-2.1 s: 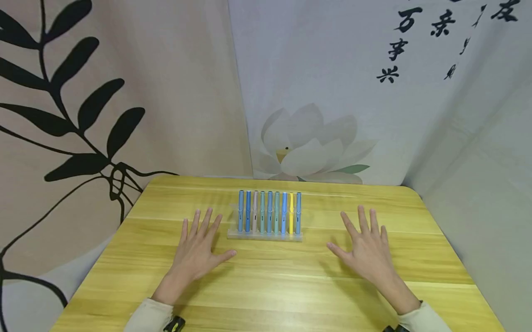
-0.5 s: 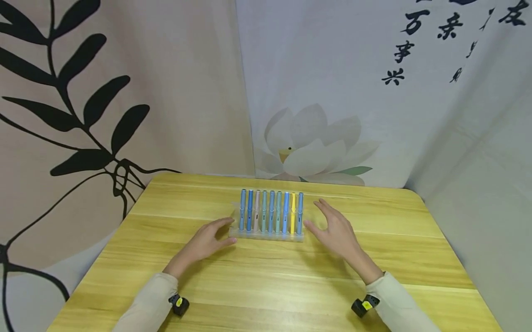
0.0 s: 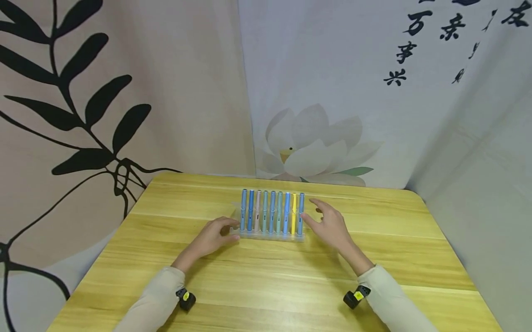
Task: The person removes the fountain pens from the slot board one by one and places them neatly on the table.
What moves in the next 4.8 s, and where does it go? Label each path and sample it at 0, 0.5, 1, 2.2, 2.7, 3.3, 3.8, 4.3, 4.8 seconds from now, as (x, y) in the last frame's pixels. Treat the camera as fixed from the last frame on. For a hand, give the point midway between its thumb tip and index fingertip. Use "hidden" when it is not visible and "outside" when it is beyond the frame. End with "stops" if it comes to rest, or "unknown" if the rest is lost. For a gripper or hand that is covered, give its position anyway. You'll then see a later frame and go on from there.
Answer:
gray-blue fountain pen: (301, 214) (301, 214) (301, 214) (313, 205) (324, 210) (337, 219) (341, 228) (342, 233) (341, 237)
right hand: (300, 206) (296, 206) (295, 207) (308, 198) (318, 201) (330, 209) (334, 217) (334, 222) (333, 226)

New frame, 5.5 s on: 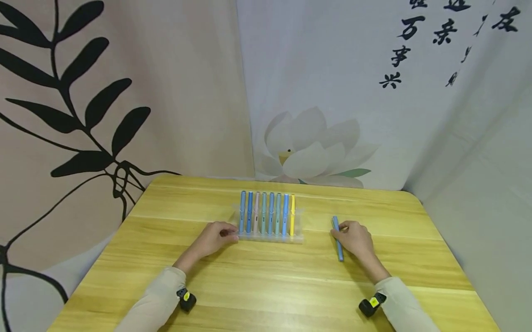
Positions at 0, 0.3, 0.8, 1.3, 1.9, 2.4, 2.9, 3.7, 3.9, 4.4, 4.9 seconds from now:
yellow fountain pen: (293, 216) (293, 216) (293, 216) (293, 216) (293, 216) (292, 216) (292, 216) (293, 213) (295, 209) (305, 206) (318, 208)
right hand: (330, 230) (331, 228) (328, 217) (312, 216) (295, 218) (287, 217) (286, 217) (287, 213) (289, 210) (298, 206) (310, 207)

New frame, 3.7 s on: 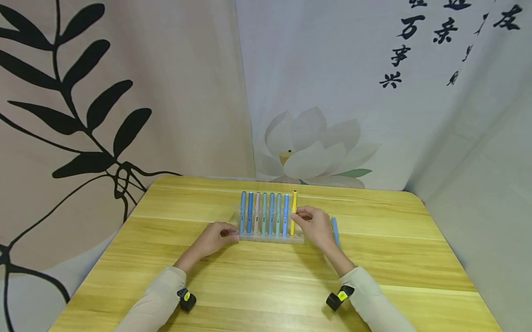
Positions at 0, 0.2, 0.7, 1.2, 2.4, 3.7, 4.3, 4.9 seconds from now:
yellow fountain pen: (293, 213) (295, 209) (306, 207) (318, 208) (345, 226) (346, 238) (344, 239) (342, 242)
right hand: (288, 213) (289, 210) (298, 207) (311, 207) (338, 223) (339, 237) (338, 237) (335, 224)

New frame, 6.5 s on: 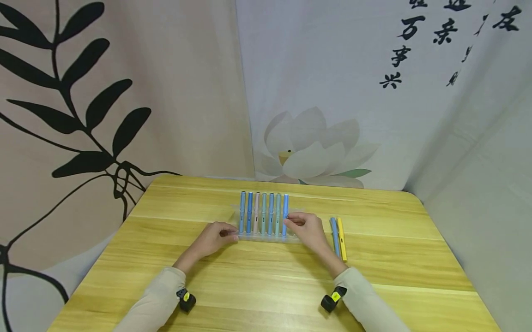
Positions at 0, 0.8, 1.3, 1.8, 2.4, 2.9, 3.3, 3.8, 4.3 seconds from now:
bright blue fountain pen: (285, 216) (285, 216) (287, 213) (297, 210) (318, 210) (333, 216) (346, 222) (353, 231) (354, 237)
right hand: (280, 218) (277, 219) (279, 214) (289, 210) (309, 210) (325, 214) (337, 220) (345, 229) (345, 235)

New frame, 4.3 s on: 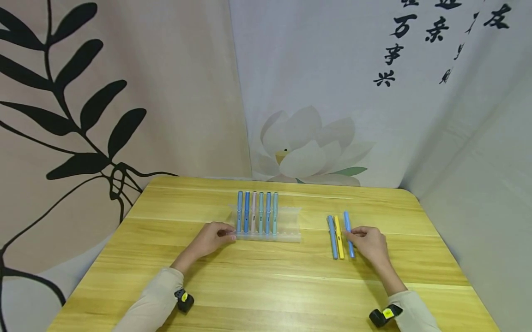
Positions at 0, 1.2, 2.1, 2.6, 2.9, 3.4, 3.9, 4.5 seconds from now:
right hand: (342, 233) (340, 230) (308, 215) (287, 216) (279, 218) (271, 216) stops

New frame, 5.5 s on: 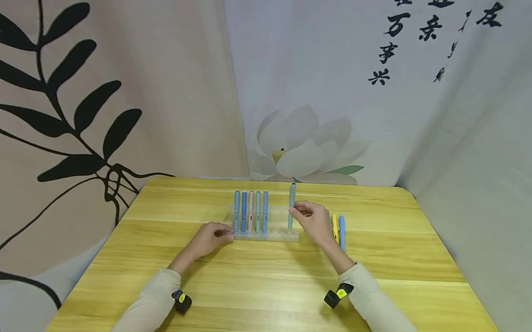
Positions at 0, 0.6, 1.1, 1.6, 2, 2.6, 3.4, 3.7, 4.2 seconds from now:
pale teal fountain pen: (292, 207) (320, 208) (337, 215) (350, 223) (354, 230) (354, 236) (353, 237) (348, 238) (349, 241)
right hand: (286, 206) (314, 208) (331, 213) (343, 220) (348, 226) (348, 234) (345, 234) (346, 232) (331, 215)

